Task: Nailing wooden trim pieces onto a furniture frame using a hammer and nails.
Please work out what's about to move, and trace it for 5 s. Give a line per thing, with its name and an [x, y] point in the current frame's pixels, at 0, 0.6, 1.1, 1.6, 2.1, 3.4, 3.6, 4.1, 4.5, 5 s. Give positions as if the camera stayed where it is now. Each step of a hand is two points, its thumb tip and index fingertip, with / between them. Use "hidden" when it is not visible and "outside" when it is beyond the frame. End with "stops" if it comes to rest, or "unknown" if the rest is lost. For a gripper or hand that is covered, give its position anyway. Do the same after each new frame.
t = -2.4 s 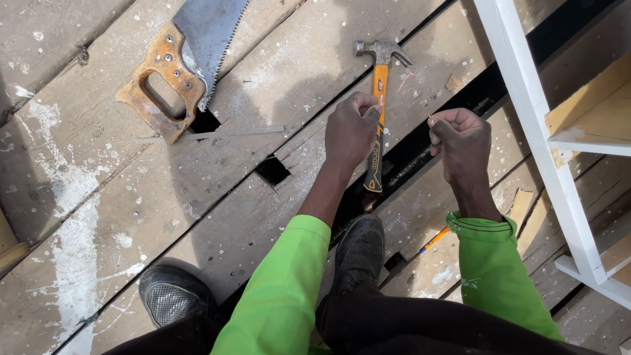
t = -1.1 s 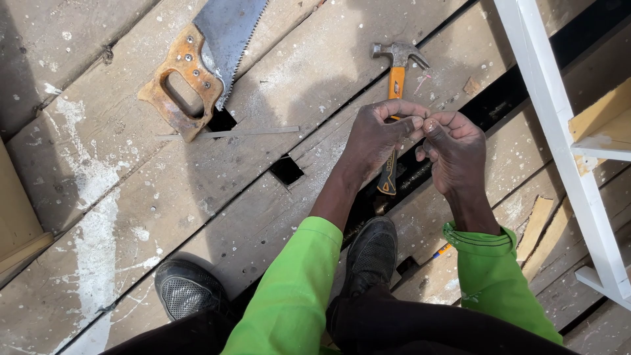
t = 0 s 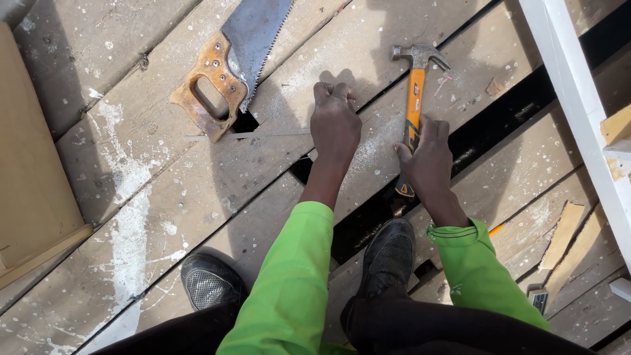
claw hammer with orange and black handle: [414, 110] [413, 108] [419, 113] [390, 135] [404, 126] [291, 168] [237, 222] [203, 235] [193, 231] [180, 242]
small thin metal nail: hidden [359, 96] [358, 96] [361, 95] [363, 93] [75, 211] [168, 230] [173, 212] stops
left hand: [343, 103]/[351, 101] [353, 90]/[354, 82] [353, 98]/[351, 98] [353, 95]/[351, 94] [351, 95]/[351, 96] [68, 236]/[76, 233] [161, 237]/[161, 234] [167, 217]/[169, 216] stops
right hand: [396, 145]/[420, 118] [397, 144]/[417, 116] [407, 142]/[410, 126] [395, 153]/[404, 122] [399, 150]/[416, 119] [316, 167]/[315, 128] [276, 206]/[257, 179] [256, 219]/[239, 194] [250, 219]/[233, 189] [244, 226]/[225, 199]

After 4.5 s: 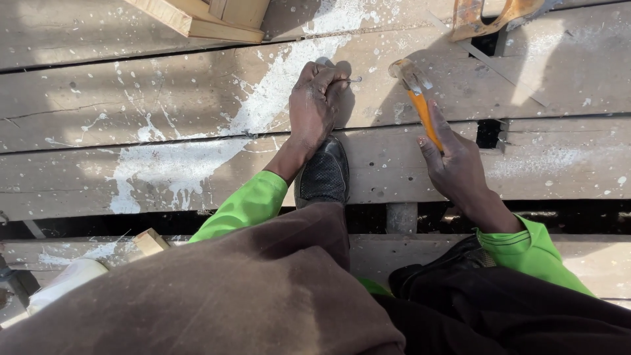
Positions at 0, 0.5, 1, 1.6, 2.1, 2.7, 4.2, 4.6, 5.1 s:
claw hammer with orange and black handle: [428, 120] [420, 123] [406, 130] [403, 114] [451, 131] [449, 131] [409, 121] [406, 116] [412, 121]
left hand: [342, 81]/[343, 78] [343, 79]/[342, 81] [343, 78]/[342, 81] [341, 75]/[341, 81] [337, 82]/[340, 80] [339, 85]/[337, 87] [329, 93]/[334, 90] [336, 94]/[335, 91] [336, 93]/[335, 93]
right hand: [421, 142]/[433, 102] [415, 145]/[426, 107] [405, 151]/[411, 121] [408, 134]/[404, 97] [448, 150]/[454, 113] [444, 152]/[451, 117] [407, 146]/[417, 112] [405, 143]/[417, 107] [414, 142]/[417, 109]

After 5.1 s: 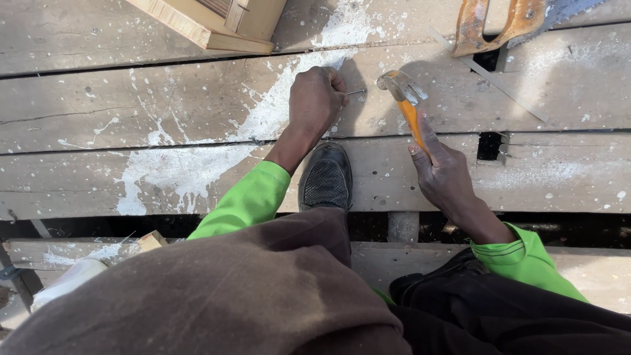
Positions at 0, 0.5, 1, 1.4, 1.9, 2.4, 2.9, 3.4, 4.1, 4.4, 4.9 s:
claw hammer with orange and black handle: [415, 126] [582, 164] outside outside outside hidden hidden hidden hidden hidden hidden
small thin metal nail: [356, 92] [402, 67] hidden hidden hidden hidden hidden hidden hidden hidden hidden
left hand: [341, 98]/[341, 99] [387, 70]/[384, 78] unknown
right hand: [417, 148]/[420, 115] [581, 203]/[590, 159] outside outside outside unknown

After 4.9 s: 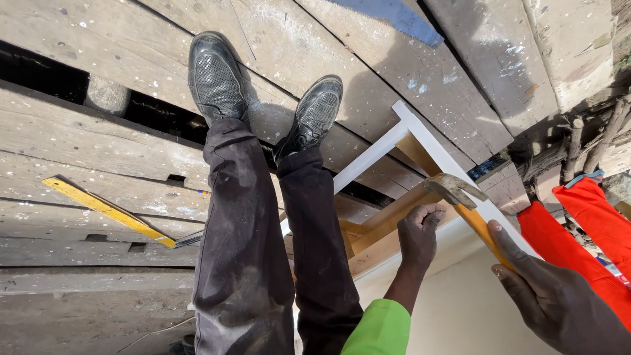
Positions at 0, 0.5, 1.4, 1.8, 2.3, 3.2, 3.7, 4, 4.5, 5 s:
claw hammer with orange and black handle: [493, 245] [519, 235] [493, 169] [498, 172] [483, 156] [484, 171] [494, 221] [479, 229] [521, 244] [529, 204]
left hand: [440, 214]/[443, 211] [443, 234]/[430, 209] [442, 231]/[429, 210] [443, 230]/[431, 210] [444, 230]/[432, 211] [441, 230]/[429, 211] [439, 232]/[428, 213] [439, 232]/[427, 212] [450, 245]/[425, 211] [441, 236]/[424, 212]
right hand: [500, 279]/[494, 226] [528, 266]/[524, 215] [502, 178]/[478, 163] [500, 165]/[481, 164] [488, 158]/[463, 155] [484, 187]/[473, 171] [505, 254]/[492, 199] [498, 264]/[485, 211] [522, 277]/[518, 230] [531, 234]/[526, 198]

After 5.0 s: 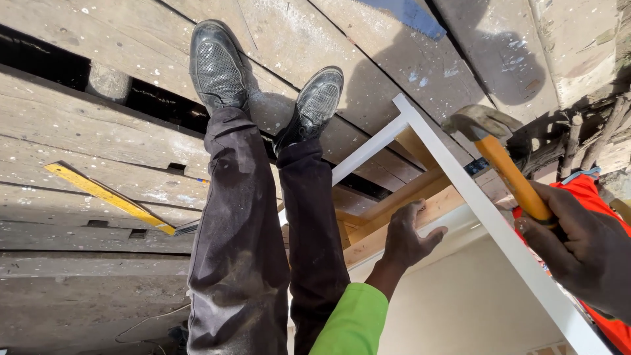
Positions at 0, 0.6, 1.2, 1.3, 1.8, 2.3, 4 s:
claw hammer with orange and black handle: [527, 197] [467, 267] [468, 260] [474, 251] [488, 279] [462, 239] [252, 338]
left hand: [442, 229]/[425, 205] [425, 207]/[426, 208] [423, 209]/[423, 210] [424, 209]/[423, 209] [417, 207]/[420, 203] [410, 207]/[417, 199] [296, 198]/[295, 199]
right hand: [528, 227]/[525, 192] [470, 297]/[478, 259] [469, 297]/[483, 252] [473, 286]/[487, 241] [476, 304]/[490, 268] [466, 287]/[472, 236] outside

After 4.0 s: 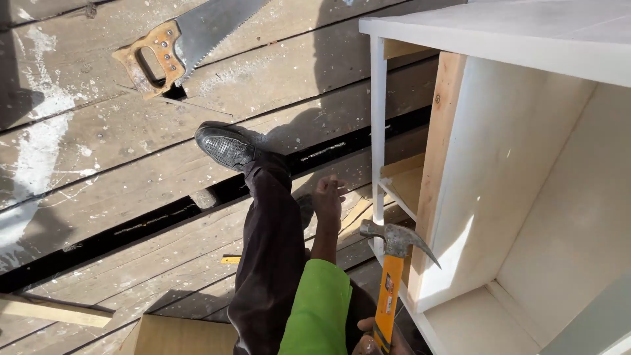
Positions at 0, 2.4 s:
claw hammer with orange and black handle: [388, 301] [245, 289]
left hand: [335, 174]/[339, 175] [416, 152]/[409, 146]
right hand: [361, 330]/[364, 327] [209, 274]/[201, 292]

